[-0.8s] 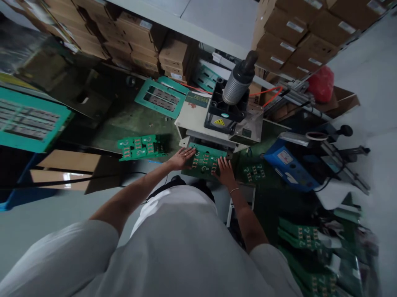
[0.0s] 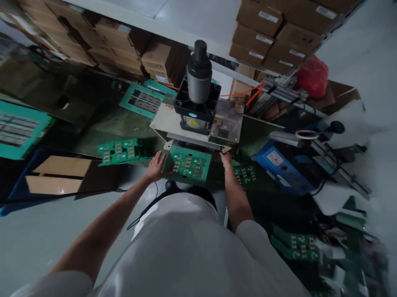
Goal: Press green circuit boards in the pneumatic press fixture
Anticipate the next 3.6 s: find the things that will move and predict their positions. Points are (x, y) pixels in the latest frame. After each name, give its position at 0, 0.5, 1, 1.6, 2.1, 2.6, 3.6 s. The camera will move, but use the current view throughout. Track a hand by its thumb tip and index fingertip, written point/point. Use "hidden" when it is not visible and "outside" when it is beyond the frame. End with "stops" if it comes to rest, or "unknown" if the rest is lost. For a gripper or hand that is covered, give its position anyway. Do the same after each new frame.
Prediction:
green circuit board: (188, 165) (188, 165) hidden hidden hidden (186, 167) (110, 151)
green circuit board: (244, 175) (244, 170) (245, 171) (230, 168) (220, 171) (222, 173) (190, 166)
left hand: (170, 170)/(165, 154) (178, 160)/(169, 150) (166, 162)/(157, 155) (158, 155)/(155, 147) (176, 157)/(178, 149) (185, 172)/(192, 161) (126, 160)/(124, 144)

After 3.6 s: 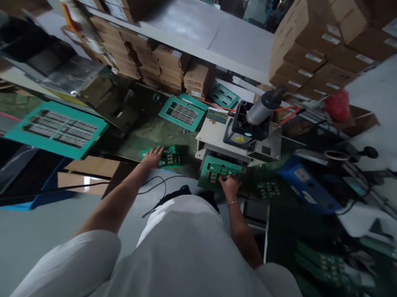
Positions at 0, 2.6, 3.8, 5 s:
green circuit board: (222, 173) hidden (226, 158) (164, 156)
green circuit board: (269, 189) (276, 180) (276, 185) (225, 179)
left hand: (167, 163)/(166, 149) (203, 170)/(199, 160) (217, 170)/(217, 158) (159, 166)/(162, 148)
right hand: (222, 176)/(226, 179) (270, 175)/(270, 176) (269, 187)/(270, 189) (223, 179)/(227, 180)

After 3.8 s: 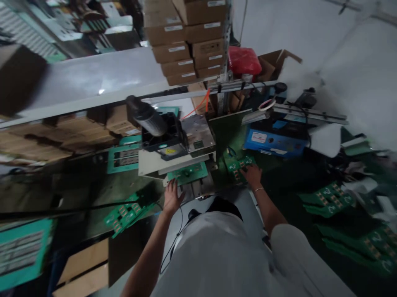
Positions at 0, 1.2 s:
green circuit board: (187, 172) (129, 212)
green circuit board: (240, 166) (186, 197)
left hand: (183, 190)/(178, 179) (129, 225)/(124, 206)
right hand: (241, 170)/(245, 169) (192, 194)/(200, 192)

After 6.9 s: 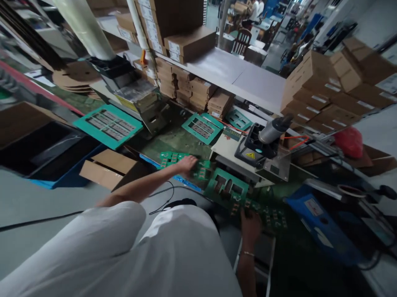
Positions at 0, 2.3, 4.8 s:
green circuit board: (197, 168) (171, 158) (171, 158)
green circuit board: hidden (232, 179) (226, 193)
green circuit board: (274, 219) (284, 213) hidden
left hand: (195, 181)/(205, 165) (216, 189)/(211, 177) (221, 202)/(226, 186)

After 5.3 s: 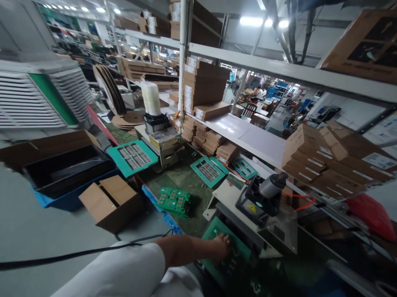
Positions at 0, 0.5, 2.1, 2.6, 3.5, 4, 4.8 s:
green circuit board: (228, 255) (193, 208) (181, 199) stops
green circuit board: hidden (244, 275) (260, 245) stops
left hand: (224, 263)/(230, 254) (198, 211)/(199, 203) (209, 249)/(211, 223) (212, 245)/(207, 222) (215, 247)/(212, 229) (222, 238)/(221, 223) (228, 244)/(233, 230)

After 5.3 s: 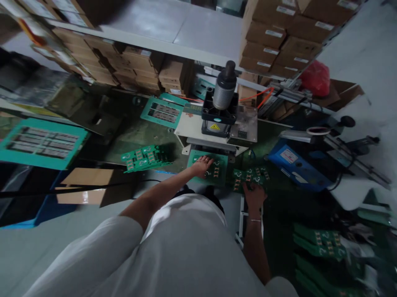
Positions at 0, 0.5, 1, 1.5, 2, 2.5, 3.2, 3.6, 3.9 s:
green circuit board: (208, 167) (141, 157) stops
green circuit board: (247, 178) (210, 171) (208, 167) (207, 167) (207, 167) (206, 166) hidden hidden hidden
left hand: (204, 177)/(213, 160) (145, 165)/(144, 148) (186, 171)/(189, 156) (191, 174)/(195, 158) (190, 174)/(193, 157) (190, 173)/(193, 156) (193, 169)/(189, 155) (192, 169)/(188, 156) (192, 164)/(188, 153)
right hand: (245, 182)/(248, 187) (212, 173)/(216, 176) (206, 167)/(213, 169) (213, 175)/(219, 162) (226, 162)/(232, 157) unknown

